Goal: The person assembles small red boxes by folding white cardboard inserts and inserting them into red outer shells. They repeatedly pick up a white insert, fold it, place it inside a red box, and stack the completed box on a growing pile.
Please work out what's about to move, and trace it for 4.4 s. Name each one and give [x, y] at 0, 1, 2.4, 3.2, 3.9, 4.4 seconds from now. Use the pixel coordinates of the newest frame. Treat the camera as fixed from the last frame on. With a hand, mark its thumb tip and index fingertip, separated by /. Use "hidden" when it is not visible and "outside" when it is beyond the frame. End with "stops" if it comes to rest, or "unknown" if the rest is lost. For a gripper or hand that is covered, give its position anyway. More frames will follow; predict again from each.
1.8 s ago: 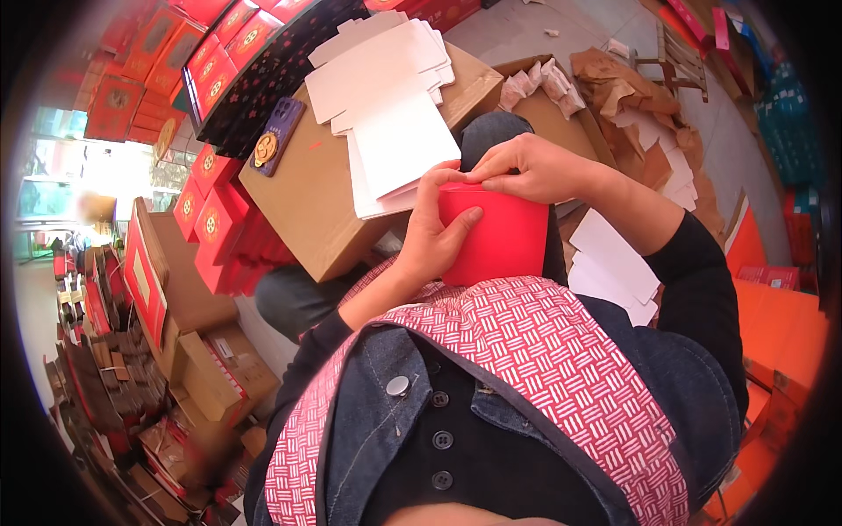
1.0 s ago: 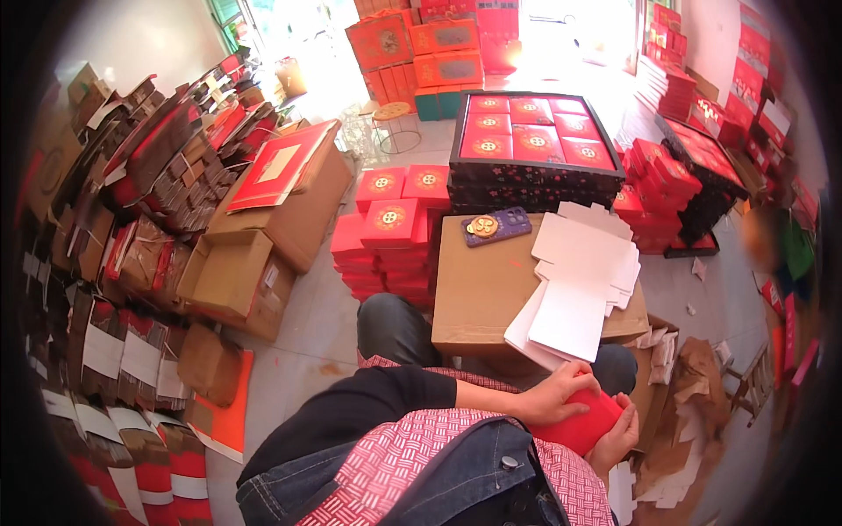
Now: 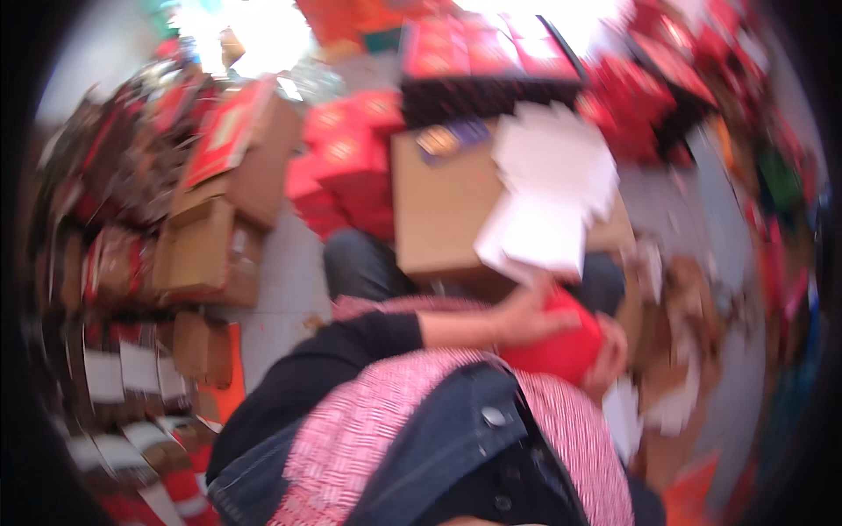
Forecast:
red gift box with gold emblem: [559, 342] [539, 289] [271, 191] [293, 169] stops
red and white folding gift box: [550, 191] [550, 191] [550, 191] [550, 191] [546, 215] [558, 181]
left hand: [570, 318]/[571, 280] [530, 239]/[532, 239] [249, 186]/[259, 191] [324, 210]/[318, 195] [491, 270]/[501, 254] [527, 192]/[537, 180]
right hand: [608, 338]/[600, 326] [573, 291]/[588, 252] [411, 240]/[409, 194] [543, 304]/[553, 247] [568, 290]/[574, 286] [549, 305]/[554, 288]

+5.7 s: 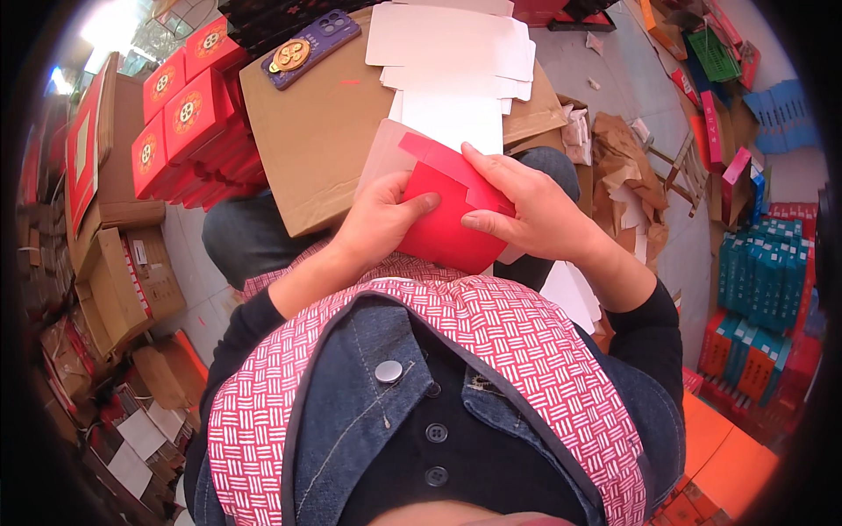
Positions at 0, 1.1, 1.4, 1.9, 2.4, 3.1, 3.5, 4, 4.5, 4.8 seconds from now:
red and white folding gift box: [450, 210] [449, 218] [448, 220] [443, 219] [445, 214] [435, 210] [433, 213] [403, 104] [356, 164] [366, 179]
left hand: [438, 195]/[445, 188] [428, 211]/[420, 175] [425, 212]/[415, 180] [433, 191]/[440, 188] [423, 179]/[432, 176] [419, 175]/[428, 168] [421, 182]/[430, 175] [308, 89]/[257, 58] [280, 124]/[295, 100] [298, 130]/[316, 117]
right hand: [471, 218]/[468, 147] [473, 180]/[444, 147] [475, 182]/[444, 148] [465, 183]/[436, 148] [483, 193]/[449, 159] [487, 194]/[452, 167] [487, 208]/[452, 178] [466, 116]/[466, 54] [404, 102]/[395, 84] [411, 108]/[397, 103]

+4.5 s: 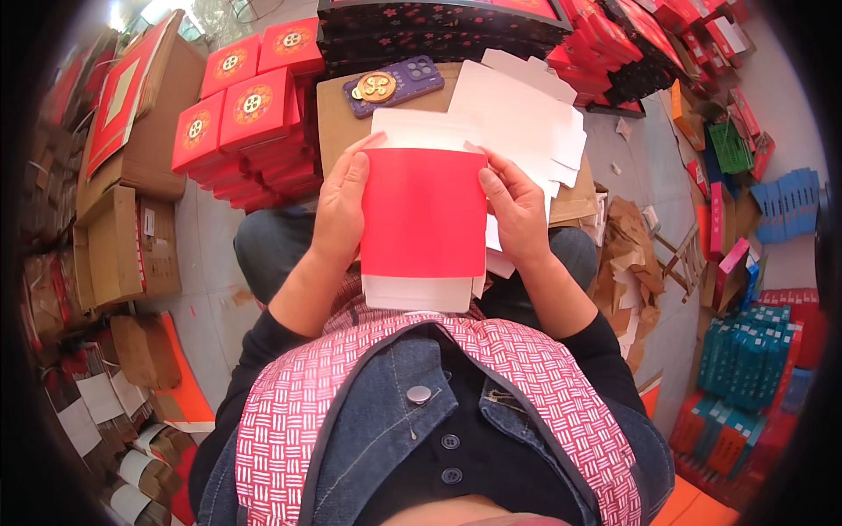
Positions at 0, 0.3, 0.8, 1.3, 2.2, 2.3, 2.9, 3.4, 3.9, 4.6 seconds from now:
red and white folding gift box: [424, 213] [425, 228] [441, 244] [444, 246] [443, 250] [441, 249] stops
left hand: [369, 156]/[383, 136] [376, 165]/[395, 158] [402, 188]/[417, 180] [407, 188]/[422, 184] [419, 198]/[420, 184] [416, 198]/[418, 187] [431, 203]/[422, 197] [444, 207]/[428, 199] [458, 205]/[448, 202] [420, 215]/[412, 176]
right hand: [484, 171]/[474, 150] [484, 176]/[469, 166] [466, 160]/[468, 170] [440, 178]/[436, 181] [446, 196]/[430, 182] [445, 197]/[436, 186] [454, 191]/[443, 184] [462, 189]/[449, 185] [463, 190]/[450, 192] [483, 194]/[469, 180]

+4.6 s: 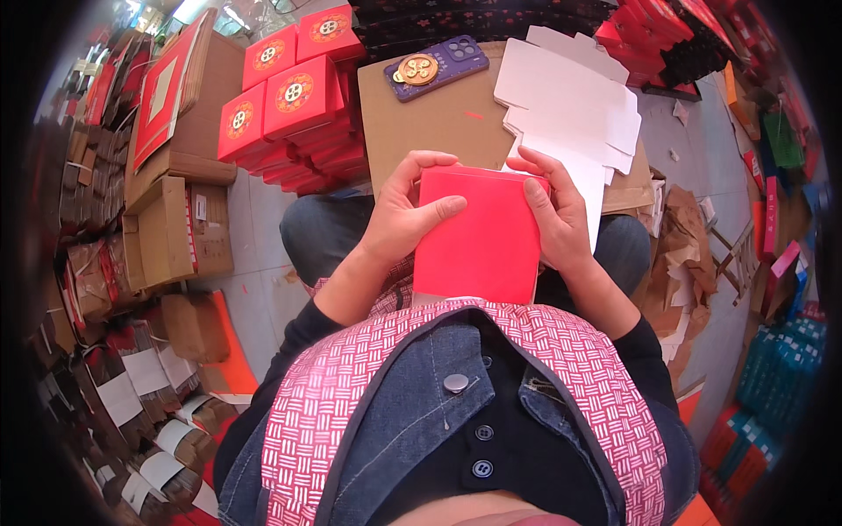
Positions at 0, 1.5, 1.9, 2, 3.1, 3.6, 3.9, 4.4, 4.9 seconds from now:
red and white folding gift box: [479, 234] [474, 234] [395, 136] [377, 137] [455, 135] [426, 136] [423, 127] [500, 197] [578, 297]
small white wrapped packet: hidden [637, 179] [637, 179] [630, 177] [669, 142] [554, 58] hidden hidden hidden
left hand: [462, 202]/[454, 162] [465, 173]/[467, 158] [368, 113]/[389, 123] [359, 121]/[390, 135] [411, 113]/[441, 121] [363, 135]/[403, 123] [356, 137]/[399, 116] [400, 176]/[421, 141] [579, 255]/[583, 238]
right hand: [528, 181]/[514, 165] [507, 179]/[510, 125] [659, 203]/[657, 200] [627, 185]/[636, 187] [682, 153]/[682, 134] [557, 72]/[584, 27] [474, 51]/[505, 6] [550, 199]/[597, 144] [623, 300]/[624, 282]

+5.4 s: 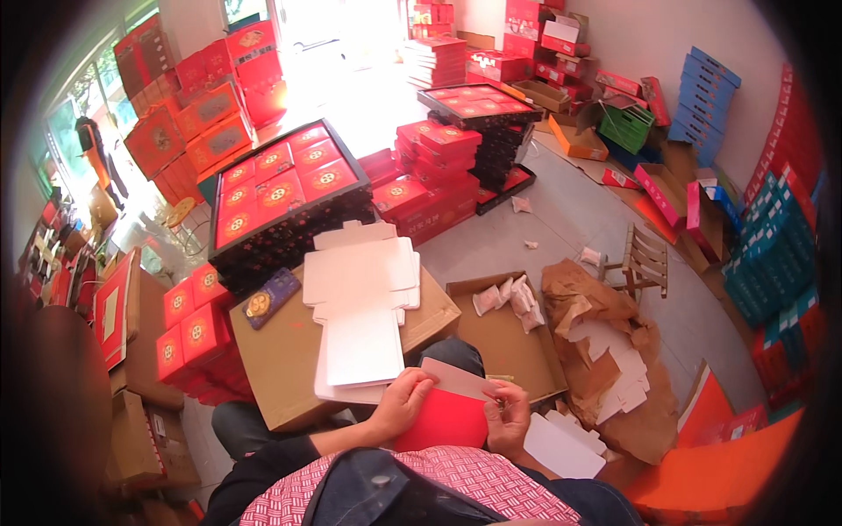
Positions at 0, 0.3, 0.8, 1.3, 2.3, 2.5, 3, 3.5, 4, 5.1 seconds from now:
red and white folding gift box: [445, 416] [452, 415] [455, 422] [459, 419] [458, 423] [468, 425] [478, 429] [477, 435] [458, 429] [260, 400]
left hand: [428, 382]/[432, 382] [439, 380]/[441, 378] [437, 380]/[442, 379] [449, 392]/[435, 370] [445, 395]/[444, 382] [453, 401]/[455, 386] [487, 407]/[486, 395] [478, 403]/[479, 386] [454, 405]/[447, 384] [211, 388]/[240, 375]
right hand: [491, 401]/[496, 390] [480, 384]/[477, 381] [465, 385]/[457, 380] [471, 386]/[461, 369] [509, 383]/[499, 375] [508, 395]/[504, 385] [508, 400]/[507, 386] [501, 413]/[500, 404] [503, 413]/[500, 404] [276, 404]/[248, 400]

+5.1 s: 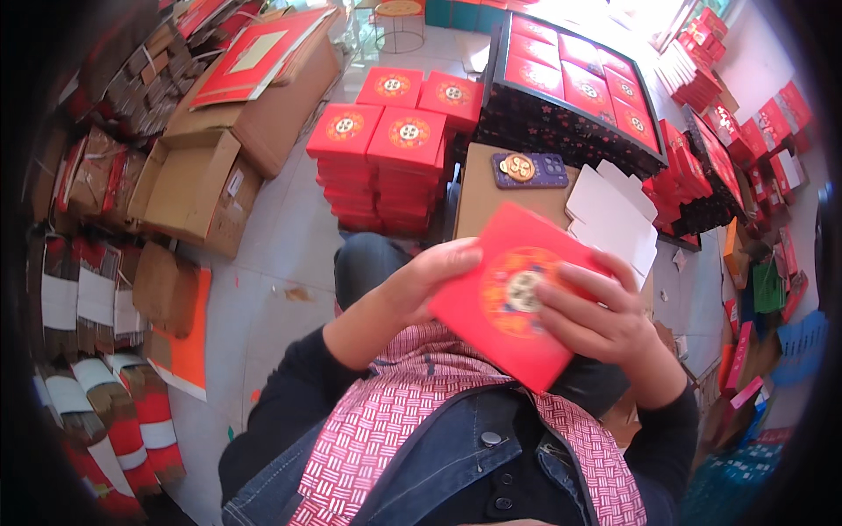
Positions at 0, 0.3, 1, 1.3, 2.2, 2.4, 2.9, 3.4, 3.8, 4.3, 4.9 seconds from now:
red and white folding gift box: [521, 292] [404, 121] [363, 124] [350, 125] stops
red and white folding gift box: [612, 224] [612, 224] [612, 224] [612, 224] [601, 259] [601, 253] [604, 254] [619, 244] [599, 342] [588, 357] [589, 361]
left hand: [472, 239]/[504, 243] [381, 116]/[382, 107] [419, 54]/[412, 45] [540, 290]/[555, 251] [550, 318]/[567, 291] [554, 317]/[571, 291] [565, 303]/[572, 291] [595, 272]/[603, 263] [610, 316]/[609, 317] [596, 336]/[598, 313] [597, 345]/[603, 322]
right hand: [561, 319]/[556, 304] [545, 270]/[558, 215] [643, 367]/[642, 368] [642, 328]/[637, 329] [594, 338]/[596, 326] [599, 328]/[603, 324] [605, 324]/[610, 326] [620, 333]/[625, 330] [645, 295]/[621, 286] [632, 328]/[612, 325] [627, 341]/[617, 320]

